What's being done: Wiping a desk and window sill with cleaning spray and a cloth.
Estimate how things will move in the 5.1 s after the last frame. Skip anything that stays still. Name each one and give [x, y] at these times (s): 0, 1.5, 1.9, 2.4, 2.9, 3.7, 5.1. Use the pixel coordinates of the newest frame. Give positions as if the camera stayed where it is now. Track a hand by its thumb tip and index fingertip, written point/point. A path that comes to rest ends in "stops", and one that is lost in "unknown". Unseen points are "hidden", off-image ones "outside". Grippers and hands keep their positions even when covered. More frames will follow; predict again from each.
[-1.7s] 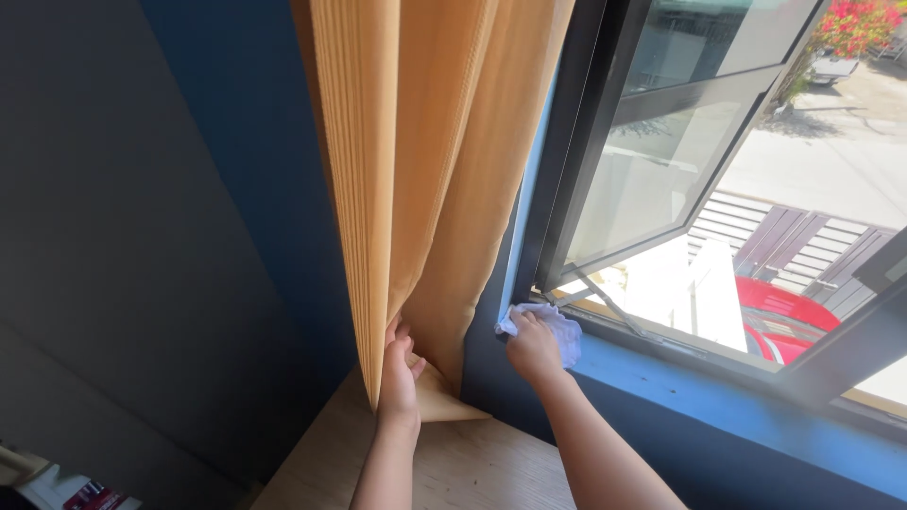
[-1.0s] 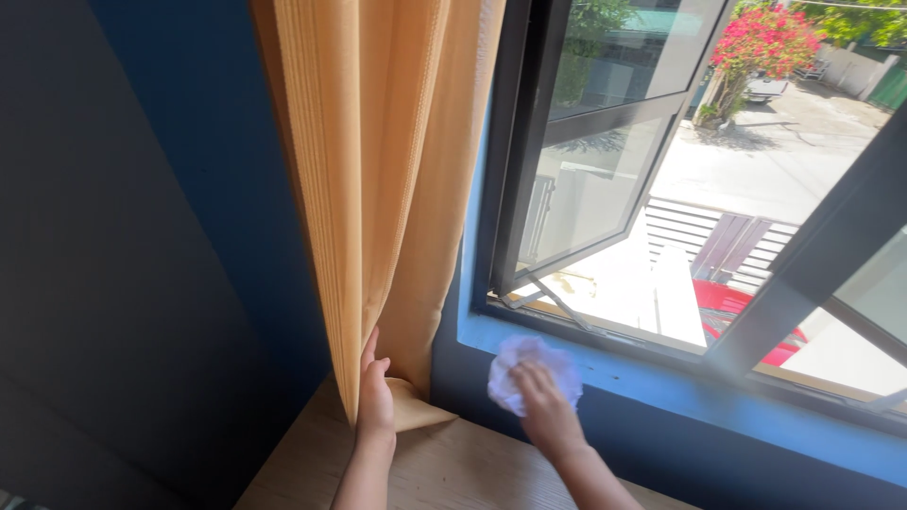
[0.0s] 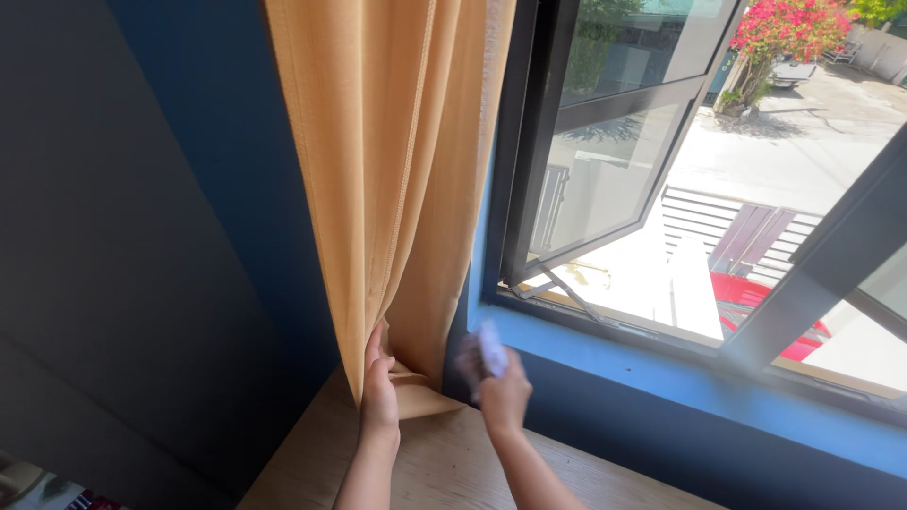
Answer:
pale lavender cleaning cloth: [480, 357] [508, 323] [606, 368] [773, 387] [489, 313] [535, 318] [625, 367]
orange curtain: [394, 184] [395, 173] [389, 166] [401, 165] [392, 165] [394, 158] [416, 215]
left hand: [387, 358]/[379, 322] [413, 375]/[400, 333] [415, 374]/[403, 332] [416, 371]/[404, 334] [416, 373]/[403, 334] [411, 385]/[403, 343] [486, 375]/[489, 342]
right hand: [496, 379]/[499, 343] [492, 335]/[484, 316] [574, 366]/[584, 334] [760, 393]/[782, 359] [509, 328]/[503, 304] [531, 324]/[531, 305] [599, 368]/[595, 341]

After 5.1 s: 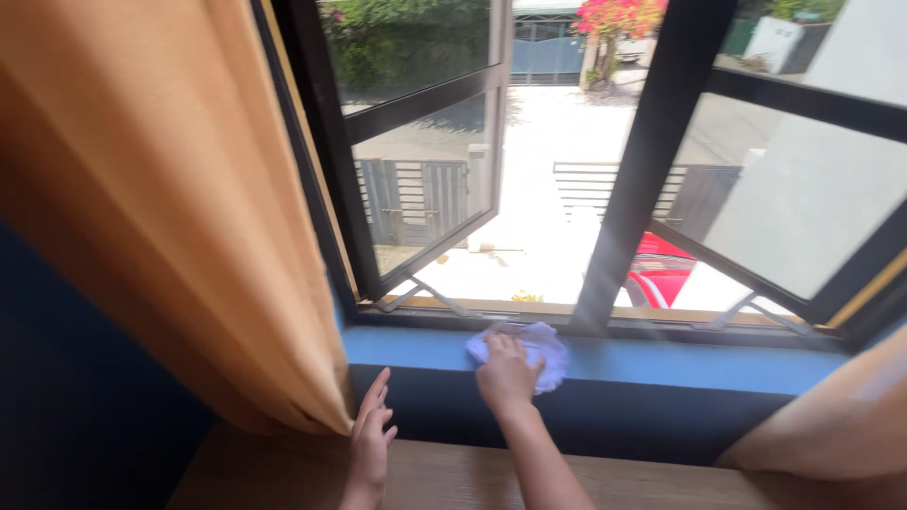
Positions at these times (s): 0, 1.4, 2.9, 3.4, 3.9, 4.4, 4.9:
pale lavender cleaning cloth: [522, 353] [853, 379] [755, 397] [578, 440] outside outside outside
left hand: [382, 408]/[383, 370] [547, 424]/[556, 395] outside/[537, 504] unknown
right hand: [498, 361]/[490, 335] [856, 418]/[816, 367] [759, 404]/[737, 391] [597, 418]/[579, 420] outside outside outside

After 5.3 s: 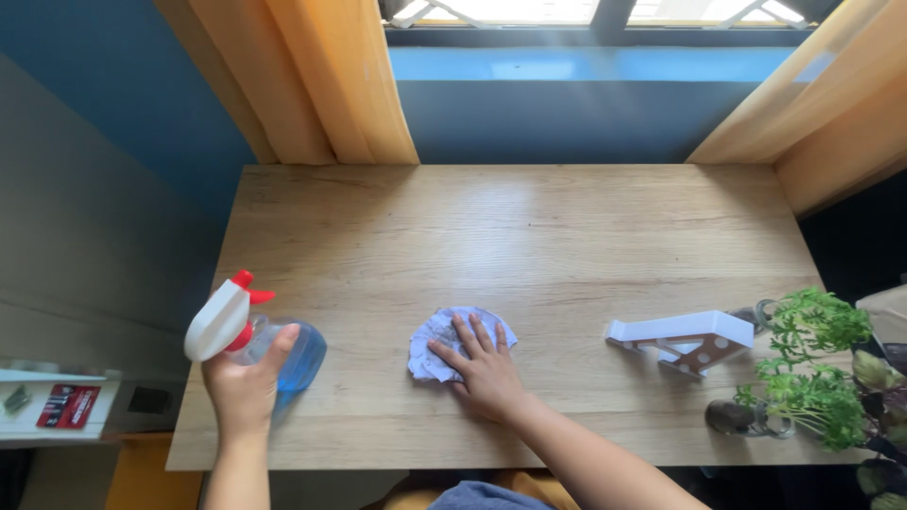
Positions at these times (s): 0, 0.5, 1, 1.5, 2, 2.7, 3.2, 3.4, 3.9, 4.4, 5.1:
pale lavender cleaning cloth: [459, 343] [656, 186] [769, 254] [696, 211] [494, 186] [202, 310] [605, 204] [636, 253] [270, 323] [600, 280] [162, 377]
spray bottle with white and red trigger: [259, 344] [299, 343] [384, 277] [315, 327] [238, 403] outside [21, 358] [45, 375] [63, 365] [130, 334] outside
left hand: [296, 334]/[245, 306] [293, 331]/[270, 310] [360, 296]/[346, 284] [300, 332]/[293, 329] [232, 407]/[232, 388] [143, 389]/[120, 371] [152, 363]/[138, 344] [155, 375]/[141, 357] [167, 367]/[151, 348] [246, 340]/[233, 314] [27, 440]/outside
right hand: [449, 387]/[431, 342] [669, 168]/[659, 170] [767, 237]/[774, 239] [658, 199]/[685, 190] [460, 188]/[472, 170] [206, 310]/[211, 308] [606, 199]/[606, 197] [625, 231]/[641, 243] [249, 331]/[257, 317] [599, 280]/[594, 299] [164, 341]/[155, 357]

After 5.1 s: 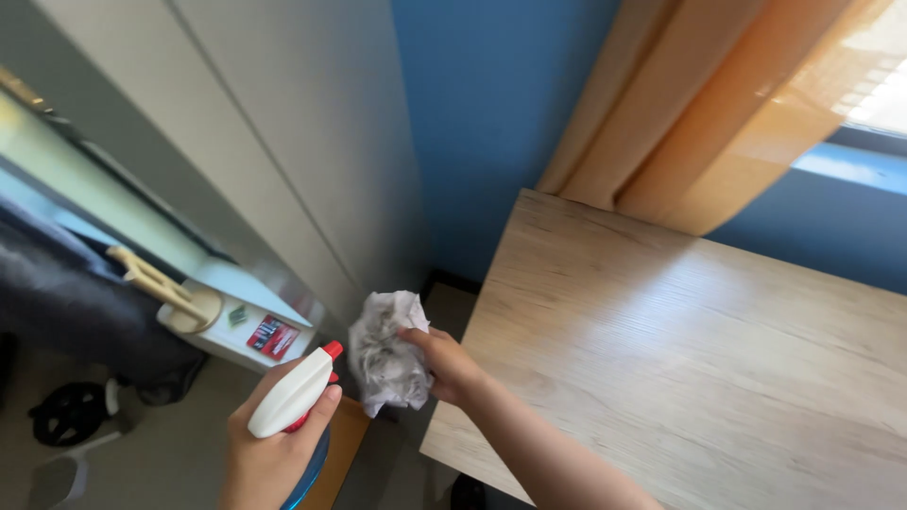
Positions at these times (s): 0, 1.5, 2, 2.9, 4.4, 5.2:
pale lavender cleaning cloth: [390, 351] [464, 353] [509, 348] [526, 348] [726, 458] [607, 452]
spray bottle with white and red trigger: [299, 411] [351, 399] [379, 387] [436, 397] [515, 406] [494, 401]
left hand: [335, 388]/[316, 362] [392, 372]/[378, 343] [421, 367]/[408, 341] [480, 390]/[470, 359] [560, 396]/[547, 364] [537, 393]/[524, 359]
right hand: [406, 322]/[385, 328] [479, 327]/[479, 307] [500, 373]/[509, 370] [570, 345]/[564, 338] [670, 447]/[707, 425] [565, 451]/[587, 409]

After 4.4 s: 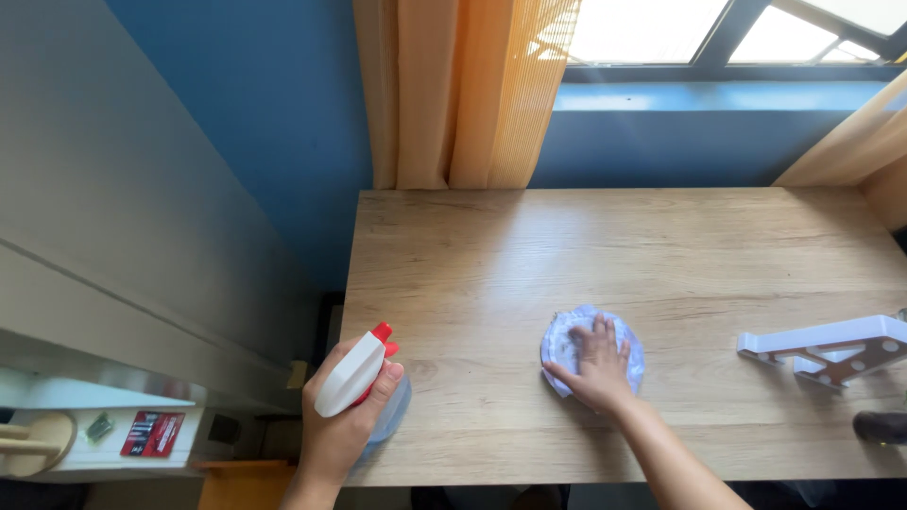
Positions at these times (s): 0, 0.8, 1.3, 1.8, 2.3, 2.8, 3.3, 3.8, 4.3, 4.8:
pale lavender cleaning cloth: [591, 353] [496, 391] [704, 357] [399, 361] [631, 310] [550, 213] [395, 366] [605, 346] [711, 324] [718, 300]
spray bottle with white and red trigger: [364, 388] [337, 391] [406, 355] [365, 303] [359, 268] [322, 310] [332, 308] [467, 270] [547, 258] [558, 268]
left hand: [399, 363]/[384, 340] [374, 368]/[357, 345] [443, 341]/[426, 320] [389, 284]/[369, 263] [373, 248]/[348, 223] [327, 281]/[296, 264] [344, 283]/[313, 264] [480, 254]/[465, 237] [559, 249]/[547, 227] [495, 314]/[442, 307]
right hand: [550, 364]/[572, 334] [464, 407]/[470, 363] [672, 330]/[710, 315] [367, 396]/[386, 371] [597, 312]/[613, 281] [520, 207]/[539, 179] [364, 398]/[358, 370] [572, 349]/[584, 315] [753, 306]/[720, 278] [761, 282]/[726, 257]

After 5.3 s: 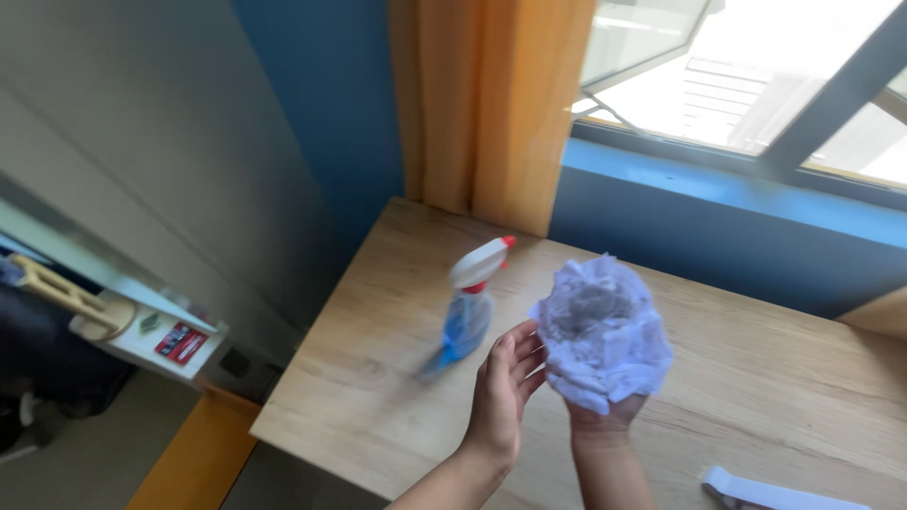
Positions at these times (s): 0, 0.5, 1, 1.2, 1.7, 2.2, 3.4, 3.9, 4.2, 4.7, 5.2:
pale lavender cleaning cloth: [601, 331] [334, 367] outside outside outside outside outside outside outside outside outside
left hand: [504, 334]/[538, 322] [251, 396]/[297, 346] outside outside outside outside outside outside outside outside outside
right hand: [625, 332]/[585, 299] [379, 339]/[328, 306] [24, 393]/outside outside outside outside outside outside outside outside outside

